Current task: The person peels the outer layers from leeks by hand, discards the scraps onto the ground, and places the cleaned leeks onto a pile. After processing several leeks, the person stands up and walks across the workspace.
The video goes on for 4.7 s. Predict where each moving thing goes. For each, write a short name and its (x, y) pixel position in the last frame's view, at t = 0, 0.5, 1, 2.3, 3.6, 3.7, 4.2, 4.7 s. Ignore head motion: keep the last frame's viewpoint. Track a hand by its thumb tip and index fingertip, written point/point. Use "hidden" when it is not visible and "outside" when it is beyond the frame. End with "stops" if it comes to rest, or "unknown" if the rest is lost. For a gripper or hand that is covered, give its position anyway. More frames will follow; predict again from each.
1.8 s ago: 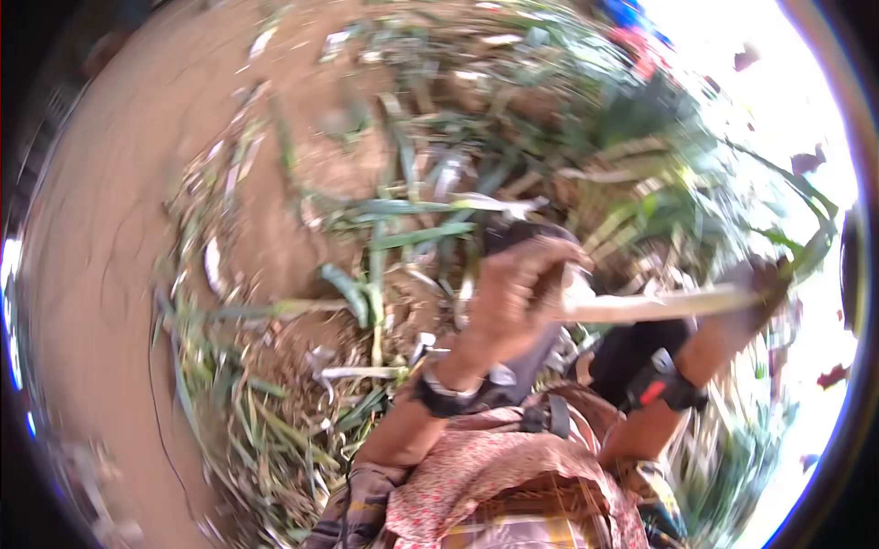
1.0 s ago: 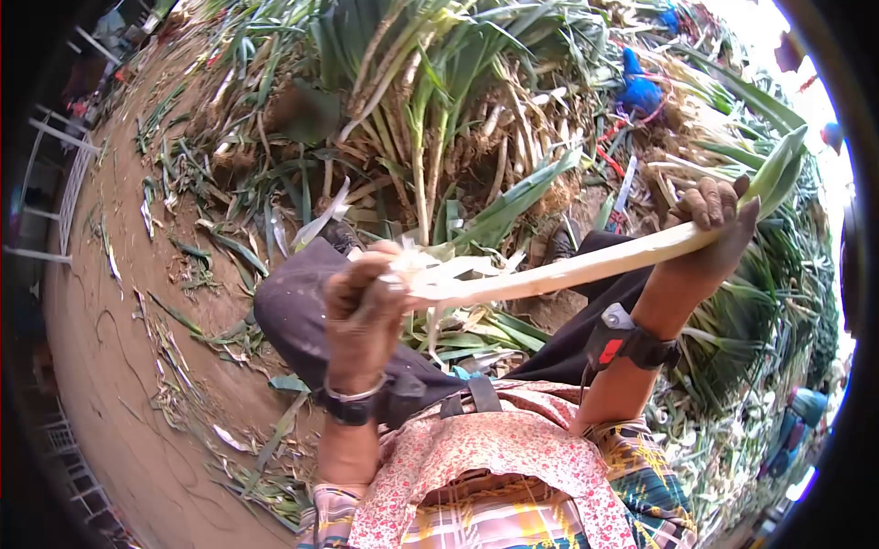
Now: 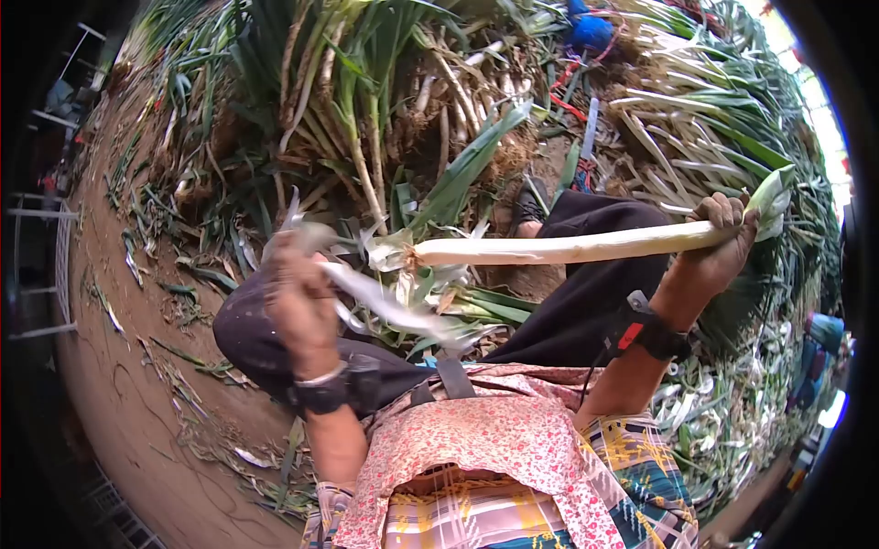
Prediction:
leek with long white stalk: (618, 246) (647, 247) (675, 244) hidden hidden hidden hidden hidden
handful of leek leaf scraps: (467, 302) (467, 302) (467, 302) (467, 302) (653, 381) (669, 420) hidden hidden
left hand: (283, 258)/(293, 238) (527, 258)/(538, 233) (526, 296)/(524, 278) (424, 205)/(393, 180) (423, 258)/(422, 249) (388, 254)/(384, 248) (374, 194)/(365, 188) (486, 193)/(484, 181)
right hand: (755, 215)/(745, 201) (755, 232)/(747, 215) (751, 232)/(738, 208) (687, 205)/(692, 210) (654, 398)/(662, 396) (678, 453)/(697, 440) (599, 77)/(589, 55) (539, 62)/(536, 59)

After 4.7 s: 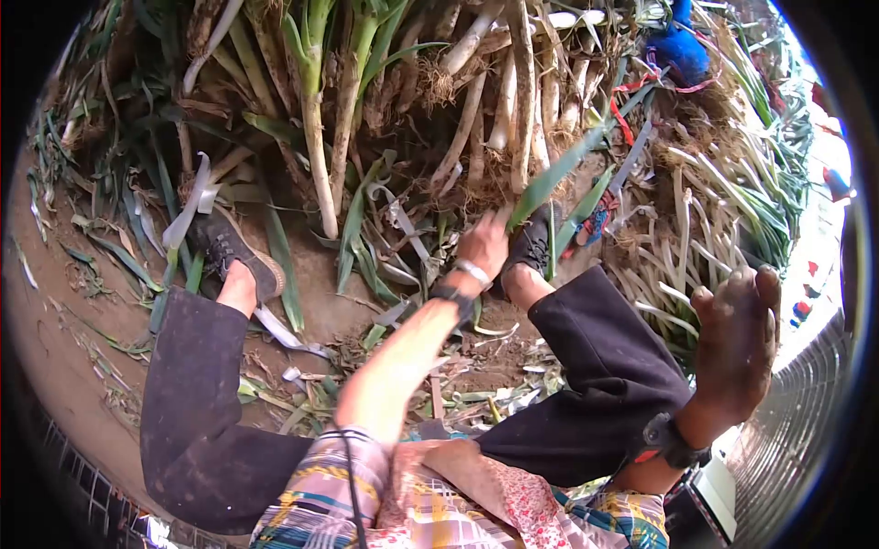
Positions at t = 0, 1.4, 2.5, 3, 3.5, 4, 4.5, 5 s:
leek with bright green leaves: (347, 103) (528, 260) (488, 227) (280, 303) (520, 220) (621, 288) (582, 317) (634, 312)
left hand: (501, 232)/(502, 212) outside/(476, 533) unknown
right hand: (767, 332)/(758, 268) (641, 408)/(577, 258) (555, 442)/(368, 448) (753, 407)/(743, 352) (702, 445)/(687, 404) (807, 436)/(809, 392) unknown

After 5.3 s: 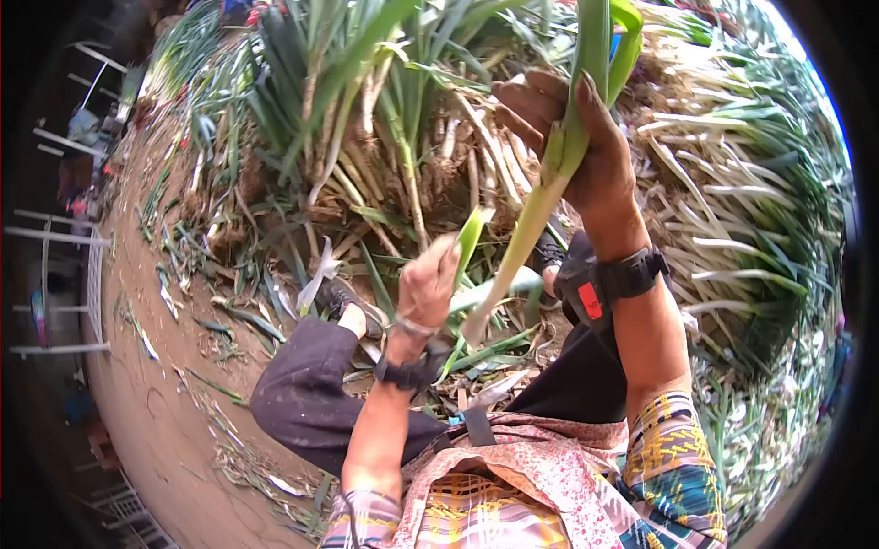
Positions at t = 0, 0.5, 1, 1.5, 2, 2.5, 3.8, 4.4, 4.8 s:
leek with bright green leaves: (545, 196) (492, 176) (491, 213) (511, 196) (531, 183) (539, 186) (572, 197) (543, 210) (573, 169)
left hand: (453, 251)/(458, 237) (488, 186)/(479, 167) (467, 194)/(476, 184) (442, 229)/(434, 210) (533, 282)/(535, 275) (439, 363)/(433, 359) (427, 309)/(427, 306) (501, 310)/(507, 281) (418, 375)/(415, 368)
right hand: (592, 83)/(530, 75) (500, 125)/(494, 112) (477, 151)/(481, 128) (513, 114)/(518, 88) (535, 102)/(549, 78) (601, 96)/(611, 81) (669, 91)/(651, 82) (578, 109)/(560, 96) (637, 75)/(629, 86)

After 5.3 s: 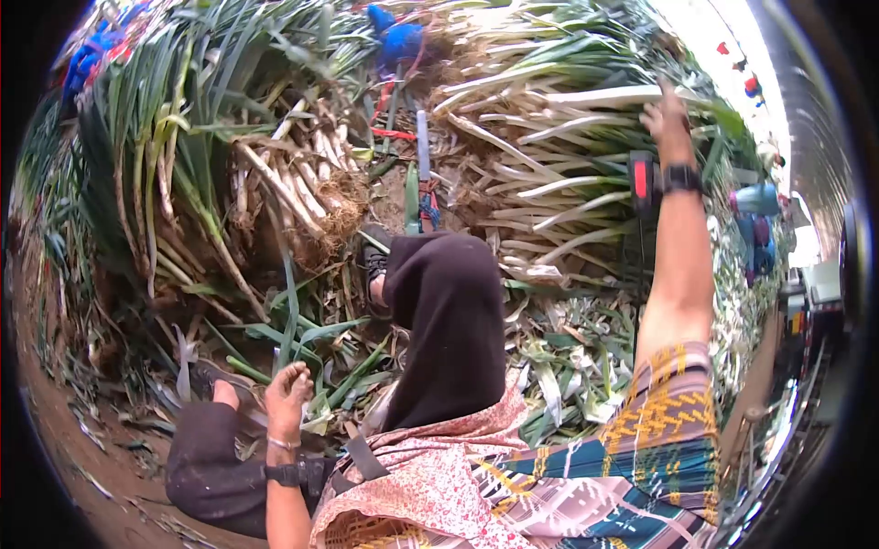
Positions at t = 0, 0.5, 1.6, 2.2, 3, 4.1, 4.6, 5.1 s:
thick leek with broad dark leaves: (220, 247) (201, 238) (184, 340) (232, 224) (247, 229) (220, 194) (263, 194) (277, 196)
slender peeled leek: hidden hidden hidden hidden hidden hidden (518, 152) (445, 139)
left hand: (304, 377)/(303, 367) (226, 269)/(221, 265) (287, 388)/(278, 381) (247, 266)/(264, 258) (267, 295)/(283, 274) (227, 252)/(229, 260) (273, 254)/(272, 260) (290, 260)/(289, 261)
right hand: (660, 74)/(661, 89) (323, 152)/(313, 150) (182, 233)/(184, 240) (207, 149)/(200, 150) (274, 108)/(261, 107) (480, 71)/(464, 64) (477, 145)/(485, 130) (369, 149)/(370, 145)

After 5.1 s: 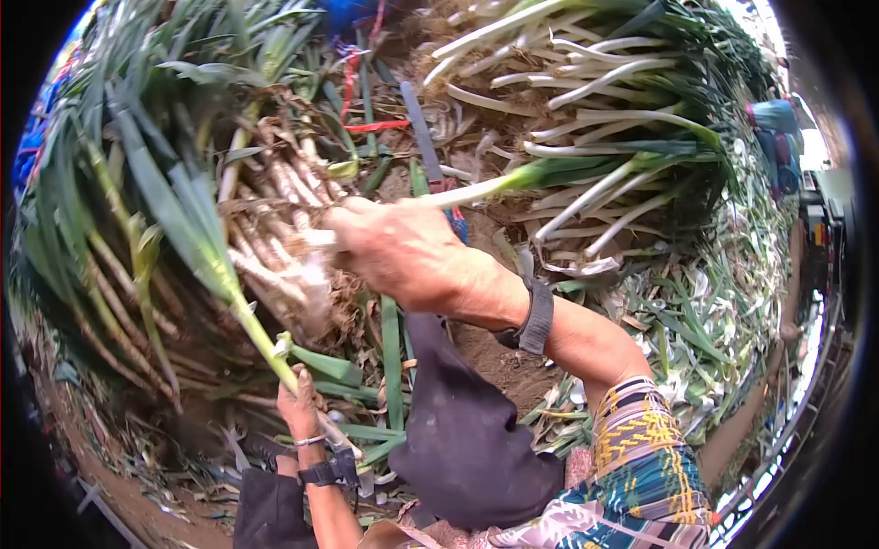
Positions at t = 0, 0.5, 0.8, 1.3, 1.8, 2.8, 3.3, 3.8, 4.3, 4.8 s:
thick leek with broad dark leaves: (251, 327) (248, 460) (265, 473) outside outside (267, 516) (290, 528) outside outside (361, 367)
left hand: (304, 371)/(303, 368) (312, 498)/(307, 487) (325, 508)/(314, 494) outside outside/(224, 533) (295, 540)/outside (390, 537)/(385, 531) (271, 537)/(259, 530) outside/(220, 547) outside

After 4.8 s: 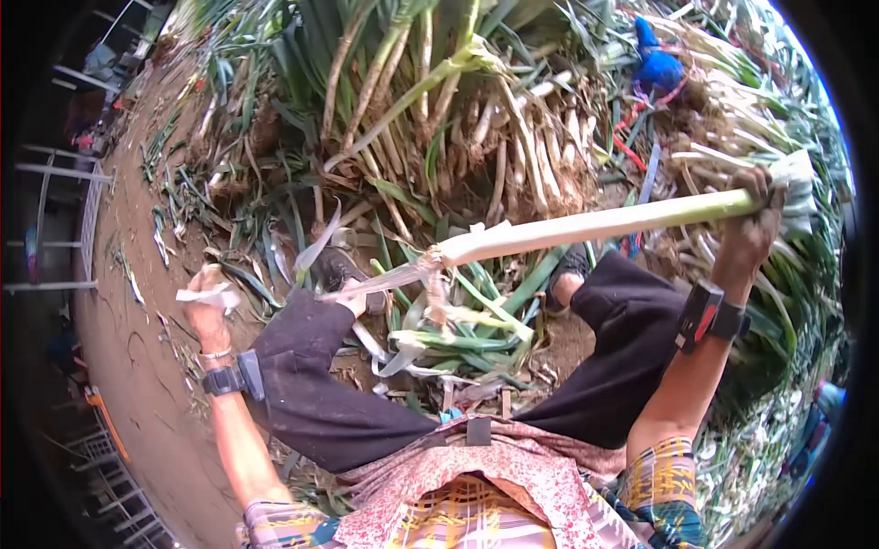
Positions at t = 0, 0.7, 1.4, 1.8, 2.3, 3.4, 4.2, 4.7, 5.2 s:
thick leek with broad dark leaves: (632, 218) (639, 213) (670, 237) (670, 228) (659, 249) hidden hidden hidden hidden
dirty leek with wilted yellow leaf: (511, 110) (511, 110) (513, 100) (471, 110) (410, 338) (625, 252) (440, 168) (402, 203) (355, 274)
left hand: (212, 273)/(217, 268) (395, 328)/(395, 298) (525, 113)/(526, 117) (471, 150)/(475, 157) (382, 436)/(387, 427) (544, 365)/(551, 327) (455, 294)/(433, 240) (359, 358)/(358, 291) (347, 405)/(350, 357)
right hand: (780, 179)/(769, 185) (772, 162)/(763, 156) (744, 161)/(730, 136) (750, 153)/(732, 128) (744, 174)/(733, 171) (649, 143)/(630, 115) (510, 124)/(482, 105) (490, 208)/(485, 152) (398, 273)/(381, 247)

